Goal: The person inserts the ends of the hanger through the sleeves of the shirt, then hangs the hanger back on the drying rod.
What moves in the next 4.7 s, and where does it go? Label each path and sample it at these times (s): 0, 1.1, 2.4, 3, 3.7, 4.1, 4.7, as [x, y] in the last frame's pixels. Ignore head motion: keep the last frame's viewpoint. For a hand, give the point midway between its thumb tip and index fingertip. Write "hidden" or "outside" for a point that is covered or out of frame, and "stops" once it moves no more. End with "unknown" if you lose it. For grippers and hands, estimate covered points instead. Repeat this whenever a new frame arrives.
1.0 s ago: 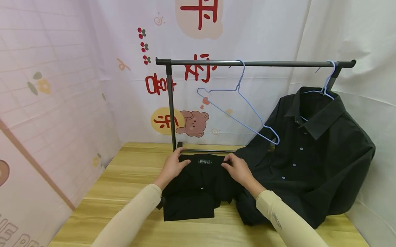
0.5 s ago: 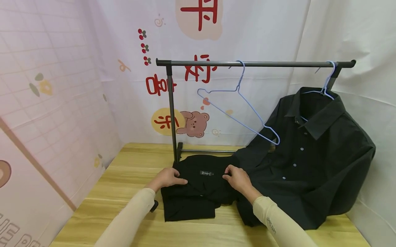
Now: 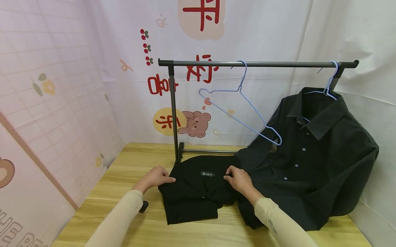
blue wire hanger: [240, 92] [240, 92] [240, 92] [240, 92] [245, 87] [253, 84] [258, 113]
left hand: [169, 182] [184, 176] [183, 177] [184, 178] [184, 178] [185, 176] [185, 174]
right hand: [226, 177] [230, 168] [249, 102] [248, 99] [254, 97] [261, 94] [269, 123]

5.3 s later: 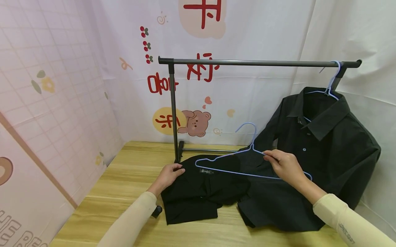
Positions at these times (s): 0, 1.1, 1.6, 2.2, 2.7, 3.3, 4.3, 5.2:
black button-up shirt: [201, 187] [198, 186] [197, 186] [199, 187] [199, 187] [202, 188] [210, 180] [213, 180]
blue wire hanger: [251, 150] [217, 156] [207, 157] [213, 163] [211, 164] [216, 168] [252, 151] [258, 152]
left hand: [184, 170] [195, 164] [204, 162] [208, 165] [207, 167] [210, 169] [183, 169] [196, 165]
right hand: [266, 157] [229, 161] [219, 162] [211, 163] [211, 170] [214, 173] [250, 155] [256, 157]

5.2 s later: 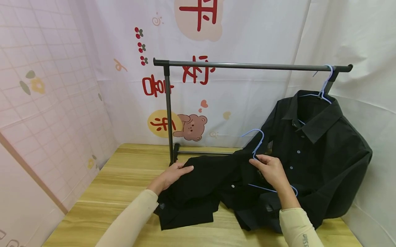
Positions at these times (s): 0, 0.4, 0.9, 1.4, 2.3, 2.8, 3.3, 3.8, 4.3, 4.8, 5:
black button-up shirt: [209, 184] [210, 183] [215, 181] [210, 177] [211, 177] [213, 176] [212, 180] [210, 181] [208, 181] [205, 180] [202, 182]
blue wire hanger: [254, 156] [264, 155] [267, 154] [265, 154] [269, 157] [272, 156] [264, 156] [257, 155] [250, 156] [245, 154] [238, 155]
left hand: [192, 169] [165, 170] [156, 187] [131, 152] [107, 172] [99, 183] [101, 169] [158, 161] [191, 162] [159, 157] [167, 149]
right hand: [252, 161] [262, 159] [265, 158] [263, 158] [268, 160] [271, 159] [263, 160] [256, 160] [249, 160] [243, 158] [237, 159]

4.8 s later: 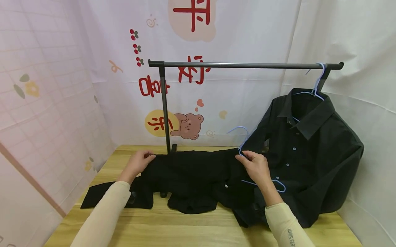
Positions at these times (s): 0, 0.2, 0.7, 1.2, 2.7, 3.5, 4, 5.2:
black button-up shirt: [201, 178] [199, 180] [200, 185] [199, 187] [199, 181] [196, 179] [197, 180] [194, 182]
blue wire hanger: [240, 152] [233, 153] [220, 156] [217, 157] [206, 145] [194, 146] [186, 148] [191, 151]
left hand: [156, 157] [163, 149] [209, 156] [209, 161] [200, 153] [189, 154] [186, 156] [190, 158]
right hand: [238, 156] [232, 157] [219, 159] [217, 161] [232, 169] [244, 164] [246, 159] [224, 164]

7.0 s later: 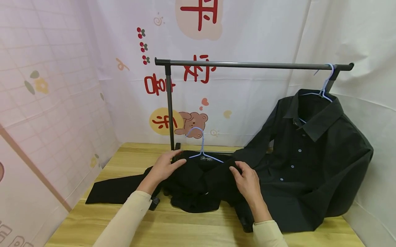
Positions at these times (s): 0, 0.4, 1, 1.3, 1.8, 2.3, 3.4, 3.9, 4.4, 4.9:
black button-up shirt: [198, 182] [199, 181] [191, 166] [190, 162] [190, 161] [192, 163] [196, 181] [196, 182] [198, 185] [200, 185]
blue wire hanger: [202, 154] [199, 151] [172, 126] [166, 124] [157, 126] [156, 124] [189, 146] [191, 147] [195, 155] [206, 154]
left hand: [182, 157] [183, 156] [158, 137] [155, 136] [147, 139] [145, 139] [174, 153] [176, 154] [179, 158] [168, 158]
right hand: [233, 167] [233, 168] [239, 174] [241, 171] [271, 145] [258, 148] [222, 163] [222, 167] [226, 177] [237, 181]

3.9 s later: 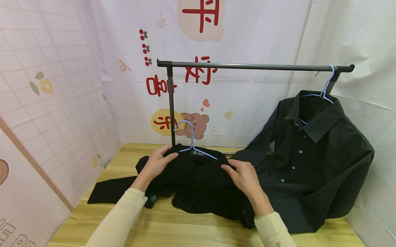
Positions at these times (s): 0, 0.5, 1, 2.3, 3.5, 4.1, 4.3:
black button-up shirt: [197, 182] [199, 185] [201, 185] [216, 175] [226, 169] stops
blue wire hanger: [192, 148] [196, 155] [207, 155] [246, 143] [265, 137] stops
left hand: [178, 154] [180, 159] [169, 159] [142, 177] [159, 162] [189, 201] [184, 201]
right hand: [223, 168] [227, 178] [238, 181] [266, 179] [276, 174] stops

